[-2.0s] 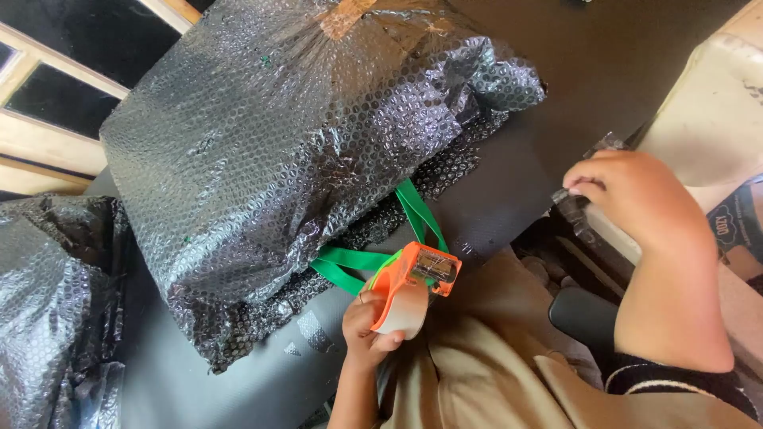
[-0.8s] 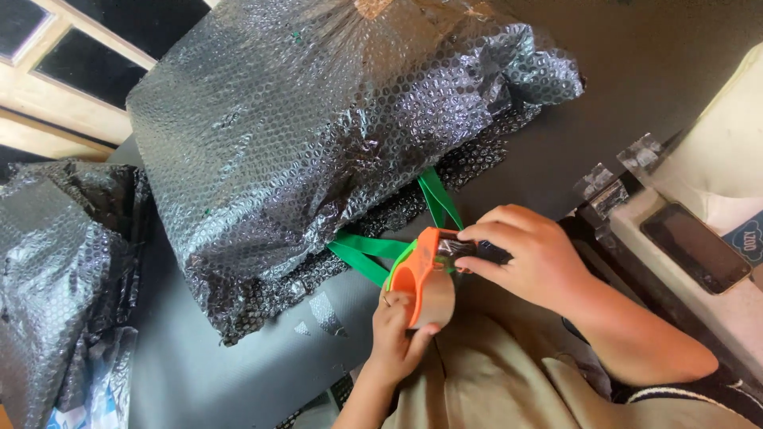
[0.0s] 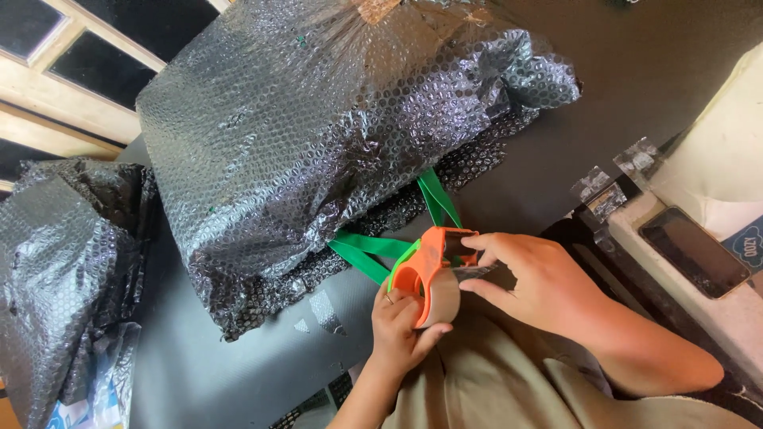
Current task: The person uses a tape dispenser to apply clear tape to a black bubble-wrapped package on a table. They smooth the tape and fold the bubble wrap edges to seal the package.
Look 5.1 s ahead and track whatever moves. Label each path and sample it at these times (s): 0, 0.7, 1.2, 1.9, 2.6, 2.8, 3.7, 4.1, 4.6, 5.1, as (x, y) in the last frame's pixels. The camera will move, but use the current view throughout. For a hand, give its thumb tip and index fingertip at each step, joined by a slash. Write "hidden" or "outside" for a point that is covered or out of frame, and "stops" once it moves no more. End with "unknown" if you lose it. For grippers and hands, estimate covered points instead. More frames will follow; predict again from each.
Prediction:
clear tape strip: hidden hidden hidden (484, 233) (566, 217) (571, 226) (559, 226) (558, 218) stops
left hand: (450, 325)/(413, 324) (452, 332)/(413, 319) (440, 330)/(405, 321) (431, 327)/(407, 319) (421, 329)/(396, 324) (422, 328)/(399, 322) (424, 329)/(401, 323) (423, 329)/(393, 326) (448, 332)/(417, 323) (452, 328)/(416, 325)
right hand: (467, 287)/(468, 244) (549, 301)/(584, 302) (483, 218)/(510, 219) (472, 225)/(496, 228) (586, 228)/(584, 222) (591, 231)/(591, 240) (561, 212)/(563, 216) (562, 185)/(569, 176) (461, 265)/(468, 254) (478, 282)/(481, 280)

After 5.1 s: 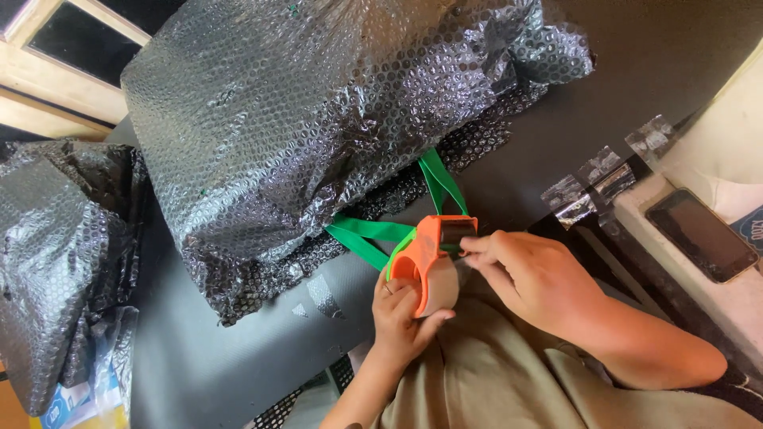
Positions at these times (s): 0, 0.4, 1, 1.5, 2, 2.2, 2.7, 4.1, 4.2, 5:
clear tape strip: hidden hidden hidden (479, 223) (496, 220) (529, 221) stops
left hand: (454, 311)/(417, 309) (457, 324)/(415, 307) (441, 321)/(406, 311) (440, 317)/(421, 303) (425, 319)/(414, 305) (423, 319)/(403, 307) (422, 319)/(401, 308) (450, 318)/(414, 314) (452, 316)/(417, 311) (458, 327)/(415, 313)
right hand: (481, 264)/(485, 263) (477, 278)/(509, 274) (493, 212)/(517, 209) (466, 214)/(491, 212) (488, 198)/(518, 196) (542, 220)/(555, 214) (534, 236)/(540, 241) (463, 253)/(473, 253) (468, 254)/(474, 255) (483, 277)/(516, 278)

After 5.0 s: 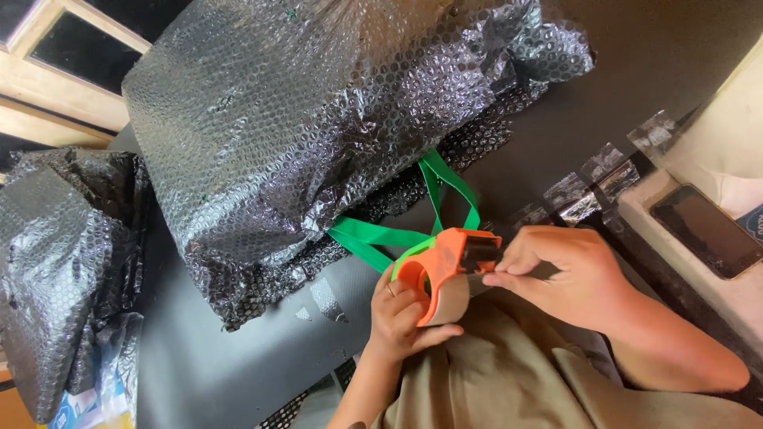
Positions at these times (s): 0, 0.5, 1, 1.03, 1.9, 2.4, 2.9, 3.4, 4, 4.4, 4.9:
orange tape dispenser: (439, 276) (435, 273) (437, 274) (436, 275) (438, 274) (441, 277) (438, 282) (436, 281) (421, 286) (425, 284) (326, 315)
clear tape strip: hidden hidden hidden hidden hidden hidden (479, 226) (466, 231) (517, 275) (491, 250) (493, 247)
left hand: (462, 331)/(418, 317) (439, 322)/(407, 314) (437, 319)/(424, 315) (438, 319)/(423, 316) (443, 324)/(422, 318) (451, 328)/(430, 318) (445, 331)/(426, 326) (447, 332)/(428, 315) (422, 332)/(404, 325) (428, 333)/(420, 322) (350, 377)/(356, 360)
right hand: (486, 281)/(521, 280) (504, 223)/(538, 223) (484, 222)/(519, 225) (482, 221)/(517, 223) (463, 217)/(486, 222) (466, 217)/(492, 221) (470, 226)/(495, 215) (455, 224)/(487, 221) (513, 275)/(529, 268) (493, 257)/(500, 249) (459, 266)/(453, 222)

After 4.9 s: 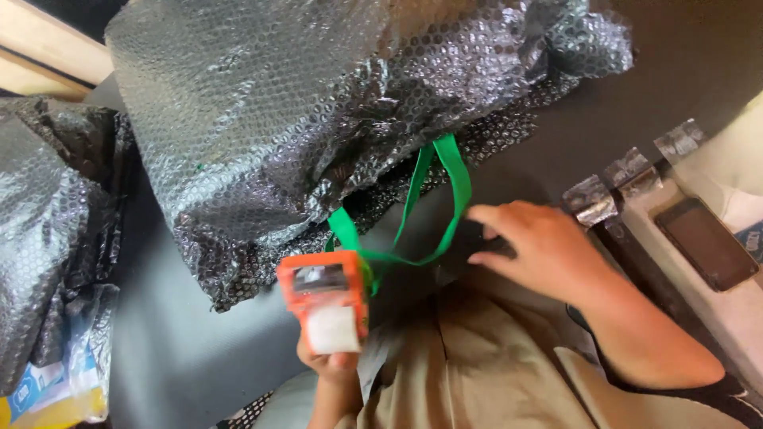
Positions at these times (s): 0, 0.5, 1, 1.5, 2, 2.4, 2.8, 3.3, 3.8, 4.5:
orange tape dispenser: (328, 300) (295, 304) (352, 291) (399, 295) (409, 281) (420, 286) (424, 286) (437, 295) (445, 302) (439, 308)
green bag with handles: (405, 220) (391, 222) (393, 199) (414, 221) stops
left hand: (351, 365)/(357, 348) (317, 388)/(297, 341) (375, 346)/(376, 321) (410, 346)/(405, 326) (430, 327)/(409, 315) (434, 330)/(418, 314) (435, 329)/(412, 320) (442, 331)/(411, 319) (436, 366)/(400, 335) (420, 364)/(385, 343)
right hand: (474, 260)/(474, 214) (413, 255)/(405, 252) (428, 229)/(436, 232) (460, 256)/(479, 233) (437, 252)/(448, 256) (449, 266)/(448, 268) (460, 275)/(460, 277) (482, 293)/(505, 293) (528, 261)/(555, 272) (508, 270)/(551, 270)

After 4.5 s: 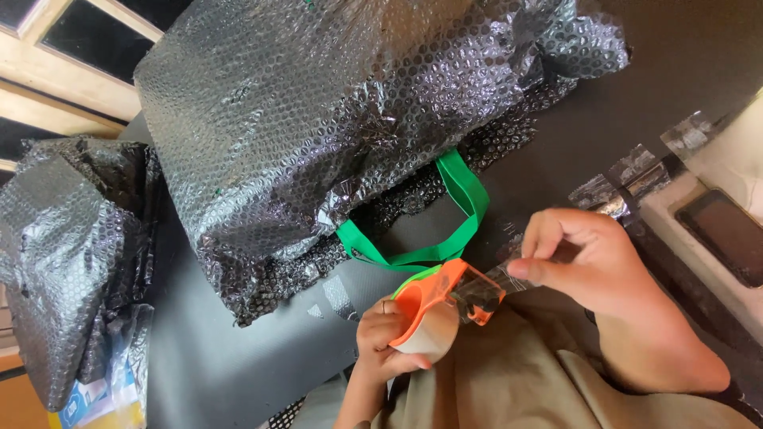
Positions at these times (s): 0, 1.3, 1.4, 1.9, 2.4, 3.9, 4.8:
orange tape dispenser: (439, 307) (414, 350) (376, 369) (195, 359) (200, 362) stops
black bubble-wrapped package: (343, 119) (343, 119) (343, 119) (343, 119) (343, 119) (328, 102) (332, 93)
green bag with handles: (417, 224) (417, 224) (417, 224) (417, 224) (417, 224) (316, 142) (368, 122)
clear tape strip: (503, 272) (462, 290) (465, 281) (466, 284) (478, 276) stops
left hand: (428, 366)/(395, 347) (403, 415)/(391, 388) (340, 406)/(365, 375) (226, 364)/(225, 405) (233, 365)/(203, 371) (237, 142)/(243, 134) (308, 191)/(298, 154)
right hand: (511, 268)/(554, 266) (453, 282)/(476, 277) (461, 263)/(484, 262) (473, 293)/(487, 278) (467, 283)/(487, 244) (352, 108)/(346, 97) (382, 135)/(373, 109)

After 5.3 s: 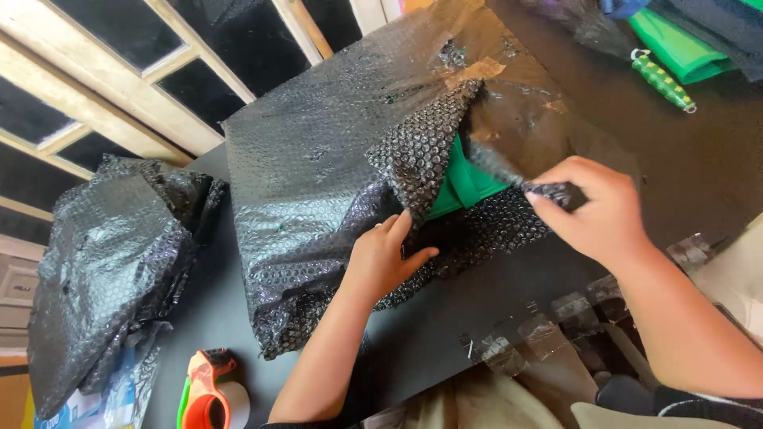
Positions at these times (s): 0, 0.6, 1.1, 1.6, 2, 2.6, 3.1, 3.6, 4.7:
left hand: (433, 251)/(408, 214) (436, 246)/(454, 236) (428, 240)/(448, 229) (417, 237)/(448, 218) (444, 243)/(445, 221) (443, 245)/(442, 230) (441, 243)/(440, 236) (422, 226)/(431, 222) (438, 242)/(424, 205)
right hand: (531, 192)/(536, 185) (484, 241)/(488, 224) (443, 198)/(429, 178) (533, 210)/(524, 192) (511, 198)/(511, 176) (517, 140)/(514, 138) (475, 200)/(468, 201) (463, 250)/(472, 216) (447, 224)/(440, 219)

